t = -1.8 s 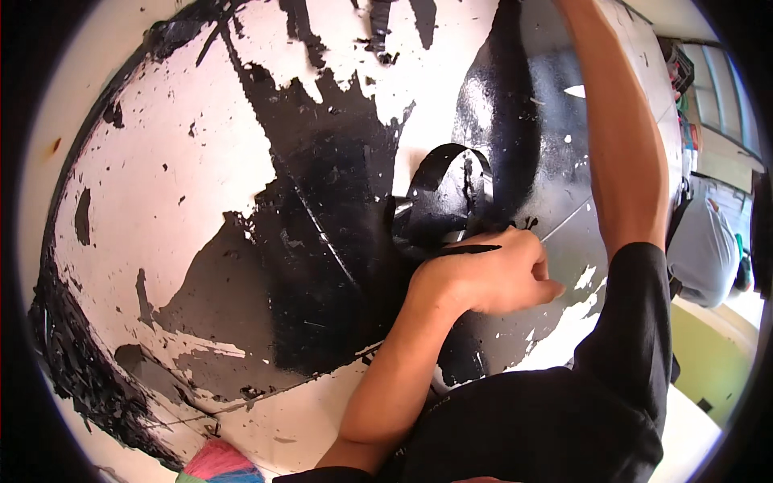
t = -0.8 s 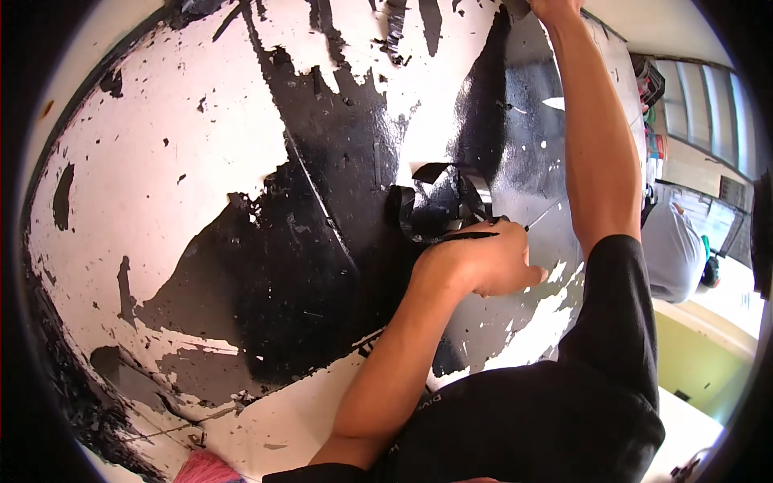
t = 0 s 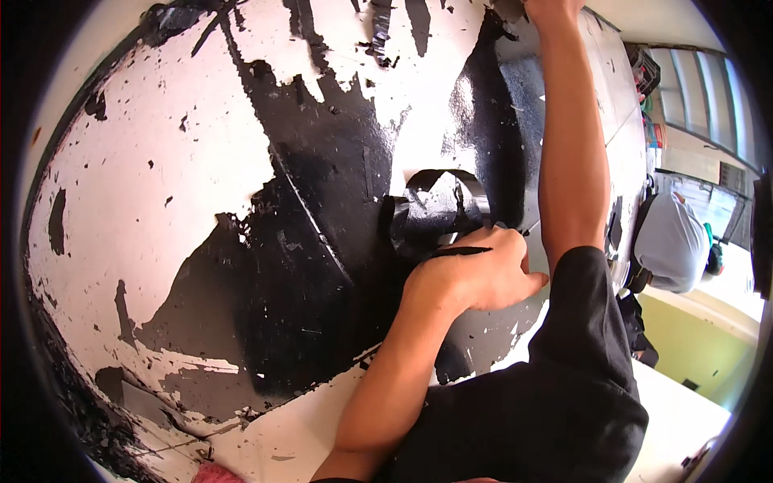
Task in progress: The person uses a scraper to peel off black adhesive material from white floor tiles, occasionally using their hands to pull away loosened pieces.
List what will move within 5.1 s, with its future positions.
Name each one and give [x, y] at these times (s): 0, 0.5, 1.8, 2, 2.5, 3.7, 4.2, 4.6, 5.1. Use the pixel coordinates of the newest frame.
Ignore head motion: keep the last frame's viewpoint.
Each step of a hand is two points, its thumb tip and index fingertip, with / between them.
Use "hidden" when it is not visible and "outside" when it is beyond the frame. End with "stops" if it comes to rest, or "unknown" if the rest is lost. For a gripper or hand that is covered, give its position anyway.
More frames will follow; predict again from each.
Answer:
metal scraper with a flared blade: [510, 10] outside outside [495, 2] [496, 17] [476, 5] [495, 1] [481, 19] [453, 117]
right hand: outside outside outside outside outside outside outside outside [514, 40]/[522, 95]

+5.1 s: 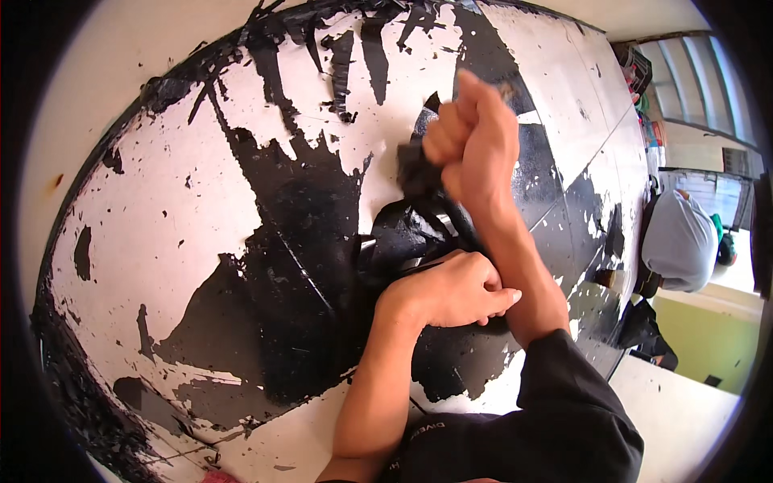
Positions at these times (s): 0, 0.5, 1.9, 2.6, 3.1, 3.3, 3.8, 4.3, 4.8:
metal scraper with a flared blade: [419, 157] [489, 49] [403, 225] [386, 209] [470, 85] [438, 154] [354, 78] [232, 132] [254, 206]
right hand: [469, 74]/[482, 126] [545, 4]/[546, 37] [417, 113]/[446, 170] [403, 88]/[432, 149] [528, 17]/[530, 60] [475, 54]/[494, 103] outside/[412, 4] [178, 17]/[208, 49] [201, 102]/[260, 156]

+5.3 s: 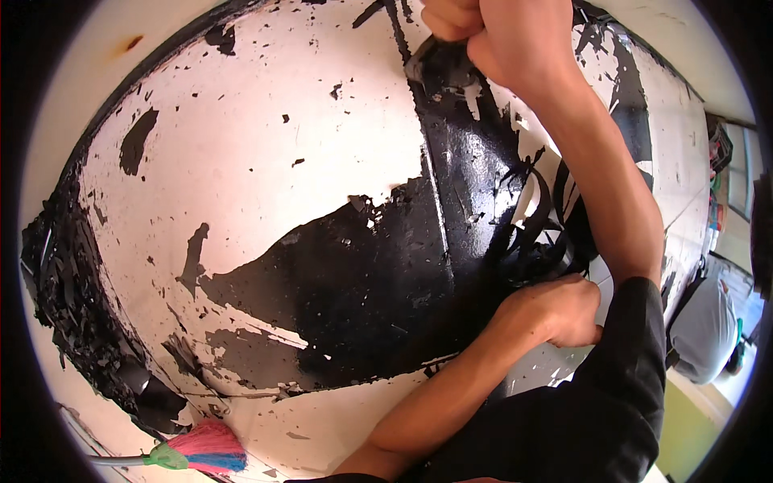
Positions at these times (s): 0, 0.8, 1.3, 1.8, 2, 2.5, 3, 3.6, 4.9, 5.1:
metal scraper with a flared blade: [444, 60] [471, 106] [495, 83] [562, 163] [504, 151] [565, 160] [488, 116] [514, 101] [528, 164] [515, 82]
right hand: outside outside/[534, 35] outside/[574, 31] [559, 92]/[580, 178] [580, 17]/[583, 86] [545, 77]/[567, 170] outside/[565, 59] outside/[588, 51] [540, 22]/[561, 117] outside/[534, 30]

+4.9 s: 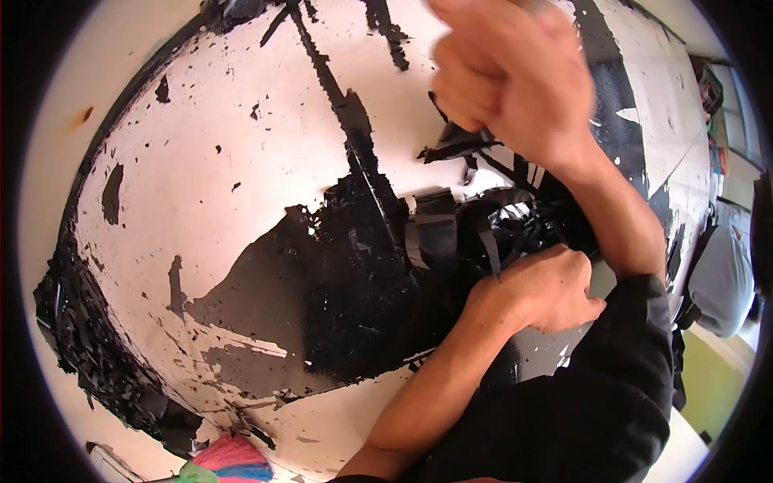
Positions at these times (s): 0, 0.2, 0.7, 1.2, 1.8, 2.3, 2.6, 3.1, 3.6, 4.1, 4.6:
metal scraper with a flared blade: [461, 135] [430, 46] [426, 54] [508, 77] [501, 98] [483, 128] [448, 96] [307, 183] [317, 60] [419, 176] [331, 73]
left hand: [591, 307]/[568, 306] [598, 306]/[572, 305] [600, 308]/[574, 307] [598, 304]/[570, 307] [596, 306]/[567, 306] [599, 305]/[568, 304] [601, 309]/[573, 302] [592, 306]/[572, 297] [583, 307]/[564, 301] [599, 316]/[572, 290] [598, 310]/[574, 301]
right hand: outside/[494, 71] outside outside/[448, 2] outside/[584, 38] outside/[582, 56] outside/[560, 52] outside/[528, 36] outside/[341, 119] outside [290, 163]/[398, 226] outside

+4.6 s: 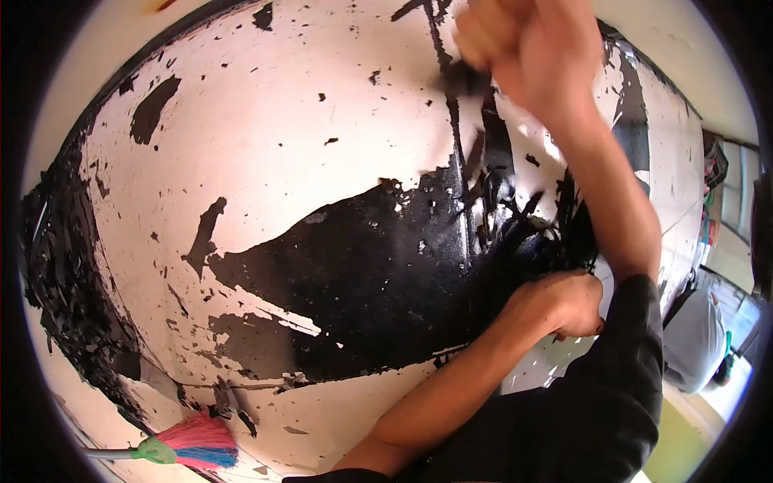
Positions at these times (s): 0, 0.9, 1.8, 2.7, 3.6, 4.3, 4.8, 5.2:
metal scraper with a flared blade: [464, 76] [631, 249] [599, 236] [661, 77] [638, 66] [650, 128] [618, 84] [641, 192]
left hand: [592, 331]/[569, 323] [579, 311]/[559, 317] [588, 283]/[587, 269] [621, 281]/[619, 265] [615, 286]/[615, 269] [612, 309]/[601, 303] [604, 303]/[591, 298] [599, 335]/[578, 343]
right hand: outside/[534, 16] [676, 250]/[651, 265] [633, 238]/[603, 234] [702, 69]/[689, 89] [644, 47]/[632, 57] [691, 100]/[680, 129] [656, 57]/[642, 66] [652, 153]/[636, 195]

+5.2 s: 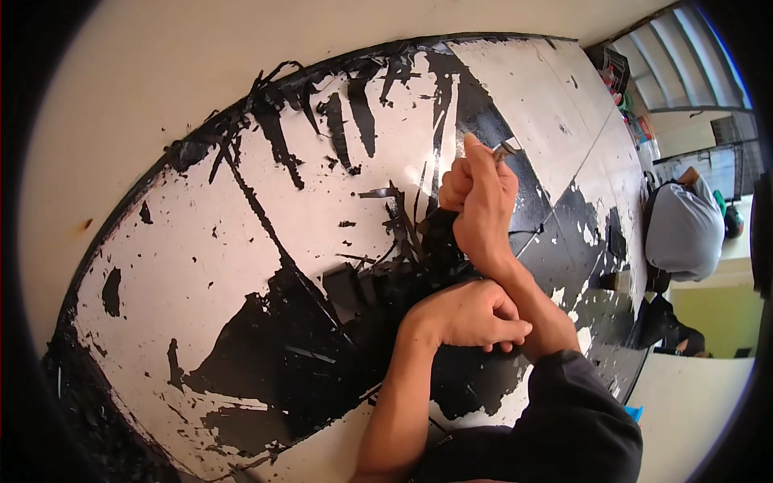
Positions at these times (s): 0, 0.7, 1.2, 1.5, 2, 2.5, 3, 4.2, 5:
metal scraper with a flared blade: [481, 175] [450, 98] [473, 125] [462, 60] [460, 212] [444, 139] [450, 154] [448, 225] [433, 212]
left hand: [524, 316]/[510, 332] [522, 310]/[506, 313] [527, 315]/[509, 327] [521, 319]/[505, 322] [523, 335]/[502, 342] [527, 321]/[505, 328] stops
right hand: [471, 134]/[479, 181] [471, 29]/[466, 59] [508, 56]/[511, 103] [494, 12]/[485, 29] [450, 152]/[461, 201] [473, 64]/[483, 107] [494, 82]/[495, 126] [454, 155]/[470, 204] [468, 126]/[478, 174]

